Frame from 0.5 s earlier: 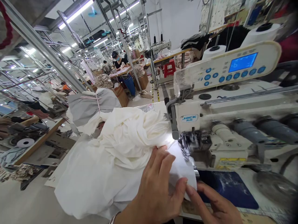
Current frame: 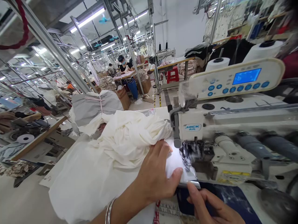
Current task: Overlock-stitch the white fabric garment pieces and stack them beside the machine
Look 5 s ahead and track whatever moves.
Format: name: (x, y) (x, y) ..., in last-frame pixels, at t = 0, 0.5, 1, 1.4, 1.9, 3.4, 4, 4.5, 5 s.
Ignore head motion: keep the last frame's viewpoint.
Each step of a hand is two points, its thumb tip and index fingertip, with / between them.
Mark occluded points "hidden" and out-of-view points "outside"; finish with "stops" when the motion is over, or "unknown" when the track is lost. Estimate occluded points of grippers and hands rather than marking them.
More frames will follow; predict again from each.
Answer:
white fabric garment piece: (128, 184) (136, 161) (130, 162) (138, 141) stops
white fabric garment piece: hidden (84, 193) (91, 223) (69, 221) (65, 216) outside (96, 215) outside (126, 210)
left hand: (176, 169)/(174, 155) (146, 158)/(147, 154) (81, 137)/(80, 142) (121, 152)/(120, 159) (126, 202)/(129, 206) (89, 210)/(101, 209) (14, 189)/(34, 174) (98, 148)/(106, 135) (169, 191)/(172, 172)

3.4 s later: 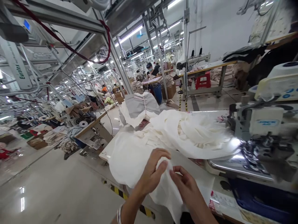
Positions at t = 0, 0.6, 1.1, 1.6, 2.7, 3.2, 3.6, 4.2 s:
white fabric garment piece: (147, 168) (149, 184) (212, 175) (209, 160) (216, 170) (222, 169) (219, 164) (216, 150)
left hand: (169, 166)/(175, 169) (106, 146)/(112, 141) (160, 130)/(166, 122) (236, 171)/(238, 157) (204, 169)/(204, 171) (210, 150)/(203, 163) (210, 141)/(204, 152) (209, 124)/(207, 129)

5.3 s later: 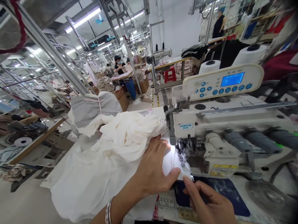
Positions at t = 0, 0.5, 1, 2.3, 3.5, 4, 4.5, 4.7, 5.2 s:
white fabric garment piece: (137, 162) (123, 166) (128, 162) (126, 155) stops
white fabric garment piece: hidden hidden (111, 204) (123, 212) (145, 197) (147, 198) (150, 195) (138, 192) (150, 187)
left hand: (176, 169)/(174, 152) (160, 167)/(164, 169) (105, 147)/(109, 145) (88, 157)/(95, 158) (162, 155)/(160, 163) (160, 151)/(159, 159) (162, 146)/(162, 149) (171, 180)/(174, 168) (168, 163)/(173, 157)

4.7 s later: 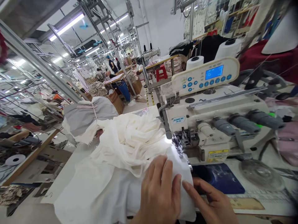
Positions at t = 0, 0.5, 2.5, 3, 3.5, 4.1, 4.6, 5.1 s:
white fabric garment piece: (142, 190) (153, 183) (125, 144) (110, 168) (104, 186) (99, 196) (115, 217) outside
black thread snips: outside outside outside (252, 188) (181, 196) (154, 203) hidden hidden
left hand: (172, 172)/(172, 160) (167, 157)/(171, 151) (163, 133)/(167, 129) (156, 142)/(160, 135) (156, 167)/(163, 168) (156, 177)/(165, 180) unknown
right hand: (182, 186)/(181, 188) (184, 182)/(185, 190) (272, 180)/(261, 174) unknown

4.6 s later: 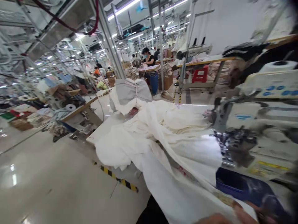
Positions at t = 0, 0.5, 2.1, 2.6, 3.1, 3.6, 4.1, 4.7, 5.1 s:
white fabric garment piece: (191, 149) (191, 149) (191, 149) (191, 149) (191, 149) (187, 152) (152, 178) (155, 184) (154, 176)
white fabric garment piece: (165, 159) (178, 179) outside outside outside outside stops
black thread snips: hidden hidden hidden hidden outside (217, 200) outside outside outside

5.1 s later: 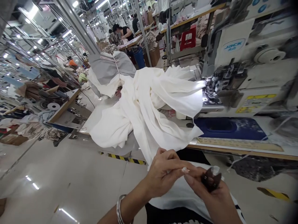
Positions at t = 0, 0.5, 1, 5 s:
white fabric garment piece: (170, 128) (170, 128) (170, 128) (186, 186)
white fabric garment piece: (149, 143) (178, 176) (195, 205) hidden
black thread snips: (210, 179) hidden hidden (254, 166)
left hand: (190, 170)/(199, 170) (160, 178)/(163, 165) (138, 171)/(136, 169) (154, 159)/(154, 157)

